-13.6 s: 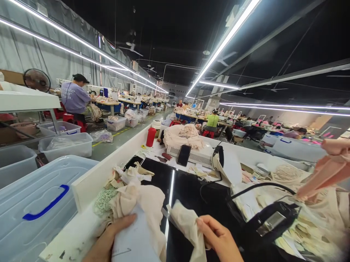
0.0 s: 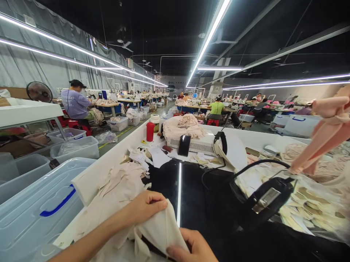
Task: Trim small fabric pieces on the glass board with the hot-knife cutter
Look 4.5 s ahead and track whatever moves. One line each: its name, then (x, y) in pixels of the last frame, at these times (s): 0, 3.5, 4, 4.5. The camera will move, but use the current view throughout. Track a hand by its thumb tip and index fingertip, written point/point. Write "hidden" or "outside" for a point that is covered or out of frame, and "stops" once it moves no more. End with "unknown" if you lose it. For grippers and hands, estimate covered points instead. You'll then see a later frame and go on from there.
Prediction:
curved beige fabric panel: (161, 229) (170, 215) (174, 216) (168, 221)
black hot-knife cutter: (265, 202) (265, 202) (265, 202) (260, 208)
left hand: (168, 203)/(165, 213) (143, 222)/(147, 227) (158, 235)/(178, 234) (187, 248)/(195, 250)

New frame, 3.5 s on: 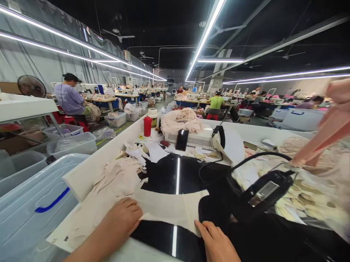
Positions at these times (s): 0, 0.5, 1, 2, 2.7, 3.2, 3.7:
curved beige fabric panel: (167, 208) (170, 210) (165, 214) (162, 213) stops
black hot-knife cutter: (261, 195) (261, 195) (257, 201) (252, 230) (250, 230) stops
left hand: (139, 216)/(144, 221) (154, 229)/(174, 227) (183, 240)/(191, 242) (199, 248)/(199, 254) (198, 246)/(198, 250) (197, 247)/(197, 249) (196, 244)/(196, 248)

